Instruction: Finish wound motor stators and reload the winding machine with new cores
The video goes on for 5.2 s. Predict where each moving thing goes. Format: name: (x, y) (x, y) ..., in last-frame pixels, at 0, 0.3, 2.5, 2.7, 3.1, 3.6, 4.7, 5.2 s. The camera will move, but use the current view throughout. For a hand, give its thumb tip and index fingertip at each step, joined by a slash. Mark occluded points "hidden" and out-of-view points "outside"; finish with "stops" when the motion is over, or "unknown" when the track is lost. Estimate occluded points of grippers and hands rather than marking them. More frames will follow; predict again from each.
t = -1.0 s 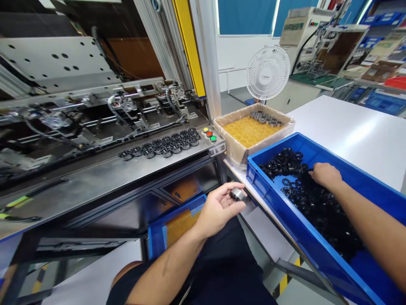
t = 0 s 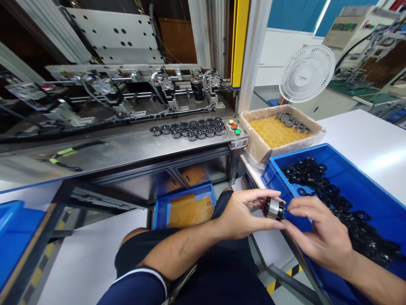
silver stator core: hidden hidden hidden hidden (263, 163) (272, 210) (271, 207) (279, 211)
black plastic end cap: hidden hidden (304, 196) (304, 196) (301, 189) (280, 214) (279, 211) (282, 216)
left hand: (284, 234)/(281, 197) (283, 236)/(281, 200) (298, 123)/(295, 121) (300, 126)/(295, 124) (272, 175)/(273, 159) (281, 242)/(281, 200) (279, 225)/(280, 199) (280, 221)/(285, 202)
right hand: (286, 216)/(286, 211) (284, 216)/(282, 205) (314, 210)/(304, 209) (312, 213)/(307, 210) (305, 194)/(300, 193) (285, 221)/(285, 212) (283, 220)/(281, 208) (287, 213)/(283, 199)

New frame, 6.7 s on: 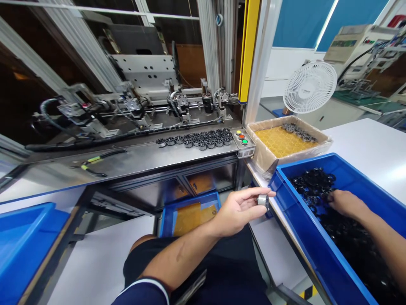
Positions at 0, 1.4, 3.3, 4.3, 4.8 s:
silver stator core: (263, 202) (281, 220) hidden hidden hidden
silver stator core: hidden hidden hidden (305, 138) (258, 197)
black plastic end cap: (330, 197) (288, 223) hidden hidden hidden
black plastic end cap: hidden hidden hidden (310, 206) (290, 212)
left hand: (270, 215)/(273, 193) (291, 247)/(290, 211) (276, 135)/(275, 130) (311, 146)/(310, 138) (270, 217)/(270, 190)
right hand: (321, 191)/(328, 195) (294, 228)/(287, 220) (312, 218)/(300, 216) (314, 211)/(305, 210) (299, 212)/(297, 208)

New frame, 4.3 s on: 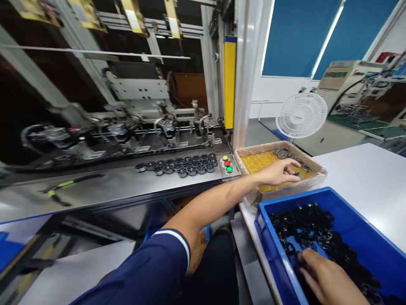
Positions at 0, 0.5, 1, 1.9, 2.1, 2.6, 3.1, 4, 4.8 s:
silver stator core: (292, 170) (213, 262) outside outside outside outside (233, 264) (220, 278) outside
black plastic end cap: (301, 258) (252, 292) outside outside outside outside hidden hidden hidden
black plastic end cap: hidden hidden hidden hidden hidden hidden hidden (304, 237) outside
left hand: (298, 181)/(297, 171) outside/(233, 250) outside/(259, 303) outside/(257, 290) outside/(254, 290) outside/(258, 294) (234, 269)/(245, 248) outside/(239, 263) outside/(253, 290)
right hand: (305, 266)/(295, 262) (265, 292)/(260, 290) outside outside outside outside (309, 231)/(313, 227) (304, 235)/(303, 230) outside

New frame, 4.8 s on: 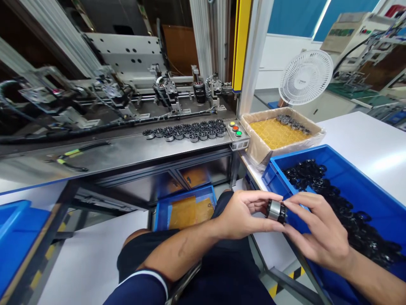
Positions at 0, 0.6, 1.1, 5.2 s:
left hand: (284, 236)/(283, 201) (284, 238)/(283, 202) (281, 238)/(281, 206) (257, 214)/(260, 182)
right hand: (285, 220)/(285, 205) (288, 218)/(284, 207) (285, 222)/(280, 211) (298, 201)/(299, 186)

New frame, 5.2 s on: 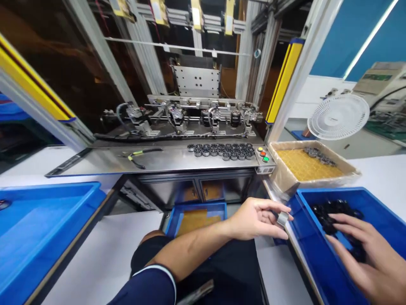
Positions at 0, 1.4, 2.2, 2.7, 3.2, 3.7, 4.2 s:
silver stator core: (282, 219) (303, 252) (298, 236) (296, 238) (297, 240) (302, 247) (301, 246)
black plastic end cap: (329, 226) (311, 258) hidden hidden hidden hidden hidden
left hand: (289, 246)/(289, 214) (317, 284)/(312, 245) (299, 242)/(306, 230) (306, 260)/(308, 232) (309, 271)/(306, 231) (313, 279)/(312, 241) (313, 281)/(309, 241)
right hand: (329, 245)/(331, 228) (314, 267)/(312, 249) (338, 221)/(337, 215) unknown

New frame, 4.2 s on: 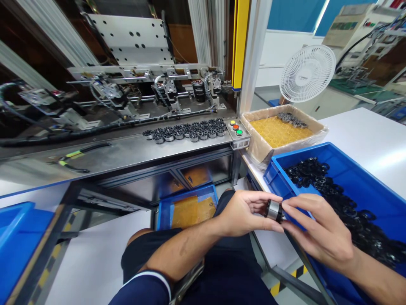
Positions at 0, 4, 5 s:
silver stator core: hidden (262, 190) (276, 214)
black plastic end cap: hidden (302, 192) (283, 216)
left hand: (284, 239)/(282, 203) (268, 224)/(270, 183) (286, 244)/(285, 204)
right hand: (287, 219)/(282, 210) (305, 198)/(301, 191) (288, 221)/(284, 209)

